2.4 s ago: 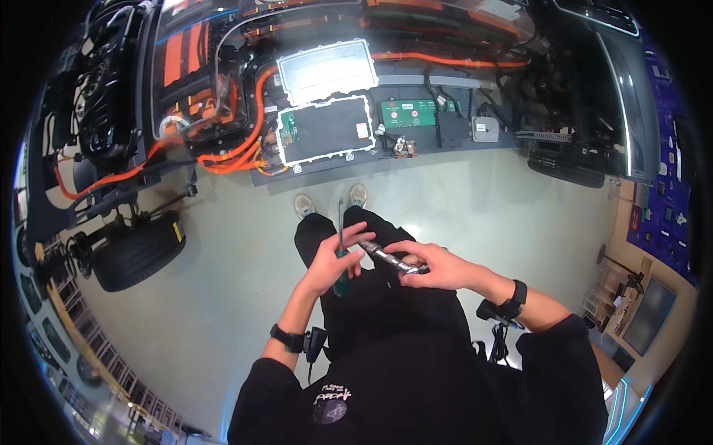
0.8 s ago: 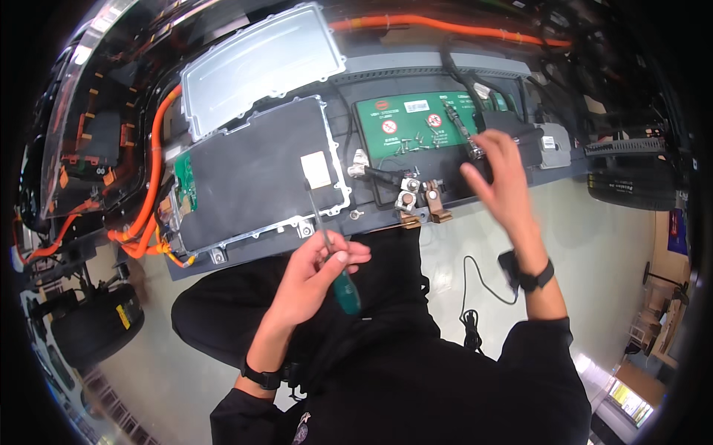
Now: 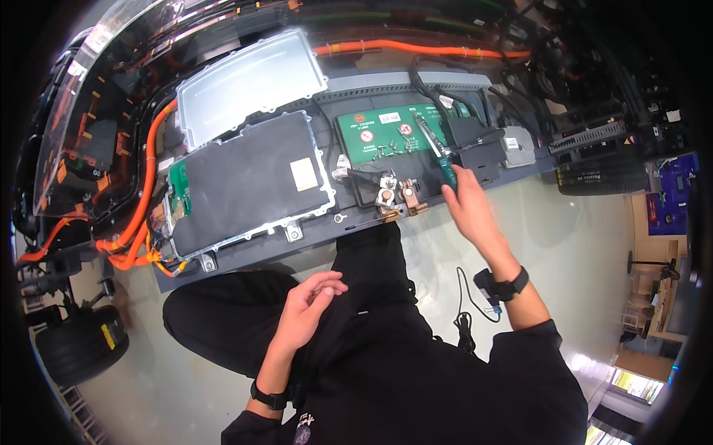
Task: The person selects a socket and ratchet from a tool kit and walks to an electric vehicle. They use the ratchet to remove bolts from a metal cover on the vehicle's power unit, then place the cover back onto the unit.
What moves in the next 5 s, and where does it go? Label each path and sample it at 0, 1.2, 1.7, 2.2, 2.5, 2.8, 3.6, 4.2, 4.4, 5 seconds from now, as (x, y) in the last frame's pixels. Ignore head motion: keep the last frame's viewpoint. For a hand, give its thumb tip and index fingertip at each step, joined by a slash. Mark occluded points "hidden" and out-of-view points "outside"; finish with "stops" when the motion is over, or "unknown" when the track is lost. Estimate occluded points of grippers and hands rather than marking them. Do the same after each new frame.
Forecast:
chrome ratchet wrench with black handle: (441, 146) (467, 129) (406, 162) (381, 165) (371, 151) (369, 148) (368, 147) (363, 148) (351, 146) (334, 141)
green-handled screwdriver: (440, 156) (424, 168) stops
black insulating sheet with label: (247, 184) (247, 184) (249, 186) (248, 187) (247, 187) (242, 188) (244, 189) (243, 189) (242, 191) (234, 192)
left hand: (331, 290)/(341, 276) (316, 214)/(321, 195) (317, 210)/(320, 188) (306, 203)/(304, 180) (304, 199)/(301, 179) (306, 197)/(302, 178) (307, 197)/(303, 178) (308, 197)/(303, 178) (308, 197)/(303, 177) (313, 179)/(304, 151)
right hand: (445, 186)/(452, 165) (451, 135)/(454, 125) (387, 168)/(390, 156) (361, 172)/(364, 164) (349, 162)/(355, 155) (350, 161)/(356, 152) (349, 161)/(356, 153) (346, 162)/(354, 153) (335, 161)/(345, 149) (332, 156)/(342, 136)

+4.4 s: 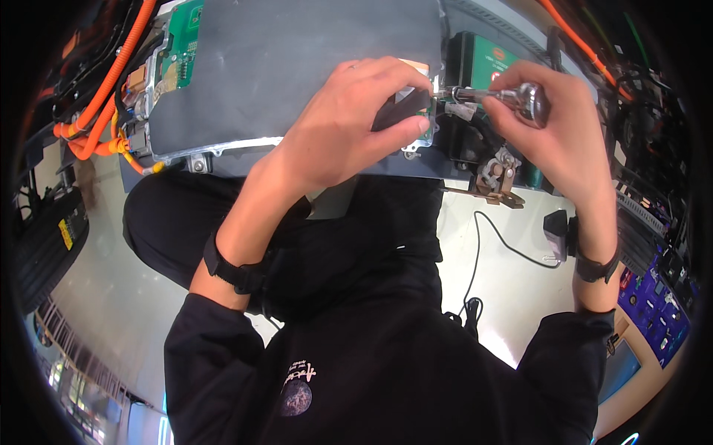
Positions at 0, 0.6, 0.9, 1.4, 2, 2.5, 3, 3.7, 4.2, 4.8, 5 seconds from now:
chrome ratchet wrench with black handle: (515, 99) (488, 73) (484, 63) (457, 146) (485, 68) (460, 62) (476, 65) (472, 54) (458, 52) (467, 132) (475, 77)
left hand: (415, 124)/(421, 92) (442, 106)/(453, 61) (450, 84)/(454, 75) (440, 75)/(439, 64) (453, 80)/(452, 67) (448, 82)/(449, 69) (453, 84)/(453, 71) (462, 83)/(460, 72) (453, 74)/(450, 58) (452, 73)/(443, 59) (450, 85)/(446, 71)
right hand: (492, 106)/(505, 97) (484, 92)/(504, 76) (499, 110)/(506, 89) (461, 139)/(460, 150) (497, 121)/(499, 107) (497, 108)/(496, 87) (501, 99)/(499, 83) (515, 101)/(510, 92) (494, 123)/(496, 106) (495, 98)/(489, 88) (516, 90)/(505, 81)

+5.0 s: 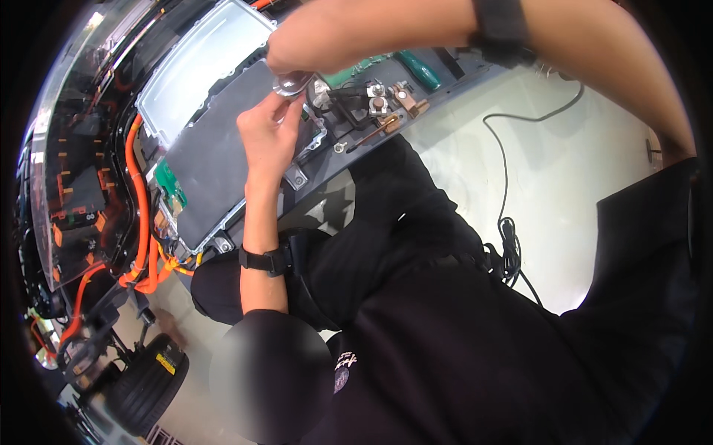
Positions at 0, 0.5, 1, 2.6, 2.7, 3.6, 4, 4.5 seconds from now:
chrome ratchet wrench with black handle: (292, 85) (282, 82) (289, 86) (270, 77) (282, 69) (284, 81) (320, 115) (283, 71)
left hand: (298, 99)/(292, 94) (296, 96)/(291, 90) (300, 97)/(294, 92) (297, 93)/(289, 86) (295, 90)/(289, 83) (299, 96)/(293, 91) (287, 98)/(279, 100) (293, 93)/(290, 86)
right hand: (292, 73)/(294, 72) (286, 67)/(297, 68) (292, 61)/(309, 61) (282, 70)/(282, 61) (282, 69)/(284, 60) (299, 69)/(294, 55) (286, 69)/(287, 57) (313, 82)/(316, 70)

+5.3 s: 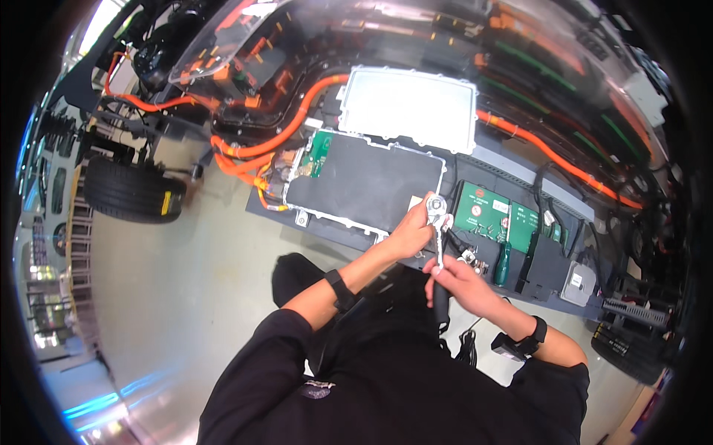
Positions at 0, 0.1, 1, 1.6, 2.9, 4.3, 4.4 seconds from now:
chrome ratchet wrench with black handle: (440, 250) (450, 233) (421, 202) (458, 221) (469, 223) (437, 196) (442, 241)
left hand: (437, 220)/(443, 205) (443, 206)/(447, 188) (438, 220)/(433, 214) (464, 235)/(461, 222) (473, 235)/(464, 217) (440, 217)/(456, 205) (439, 217)/(454, 206)
right hand: (433, 269)/(425, 271) (442, 256)/(437, 260) (417, 214)/(436, 207) (446, 235)/(467, 229) (473, 229)/(473, 209) (440, 239)/(442, 229) (440, 239)/(443, 229)

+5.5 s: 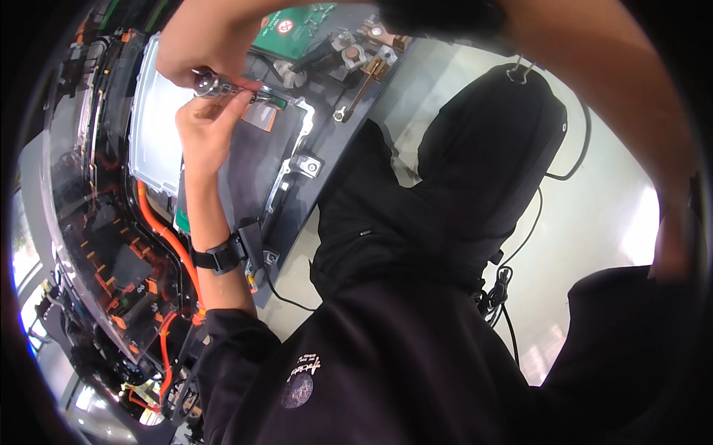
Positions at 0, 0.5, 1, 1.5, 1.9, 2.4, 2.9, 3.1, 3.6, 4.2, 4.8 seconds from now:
chrome ratchet wrench with black handle: (217, 85) (259, 84) (332, 50) (430, 26) (386, 55) (404, 151) (412, 223) (434, 226) (430, 208) (393, 191) (327, 152)
black insulating sheet with label: (251, 165) (251, 165) (213, 170) (224, 159) (230, 155) (231, 158) (222, 176) (221, 176) (229, 177) (230, 173) (230, 171)
left hand: (233, 112)/(236, 103) (233, 113)/(231, 107) (262, 140)/(269, 112) (257, 148)/(257, 134) (259, 153)/(260, 132) (278, 176)/(263, 139) (283, 160)/(279, 138) (285, 157)/(280, 141) (289, 144)/(285, 130) stops
right hand: (204, 93)/(196, 87) (172, 77)/(160, 61) (293, 3)/outside (427, 39)/(444, 4) (393, 83)/(385, 34) (410, 166)/(401, 133) (413, 229)/(408, 213) (433, 233)/(426, 216) (437, 216)/(421, 198) (387, 200)/(396, 188) (327, 159)/(342, 150)

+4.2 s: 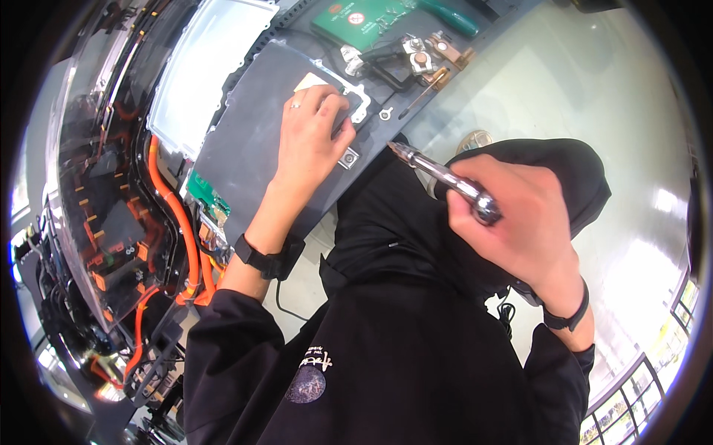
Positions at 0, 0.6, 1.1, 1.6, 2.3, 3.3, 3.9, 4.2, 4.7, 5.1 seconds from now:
chrome ratchet wrench with black handle: (463, 188) (392, 137) (395, 141) (397, 141) (450, 136) (536, 178) (549, 191) (546, 161) (540, 83) (519, 29)
left hand: (344, 121)/(343, 107) (346, 124)/(343, 105) (327, 147)/(321, 127) (331, 146)/(331, 133) (356, 112)/(313, 67) (316, 98)/(308, 67) (342, 113)/(323, 75) (356, 131)/(327, 91) (387, 151)/(380, 137) (411, 176)/(387, 188)
right hand: (456, 196)/(466, 186) (391, 144)/(407, 141) (393, 146)/(409, 142) (397, 145)/(413, 143) (450, 147)/(451, 127) (526, 190)/(531, 163) (547, 205)/(549, 181) (542, 174)/(540, 150) (544, 95)/(534, 74) (518, 43)/(501, 9)

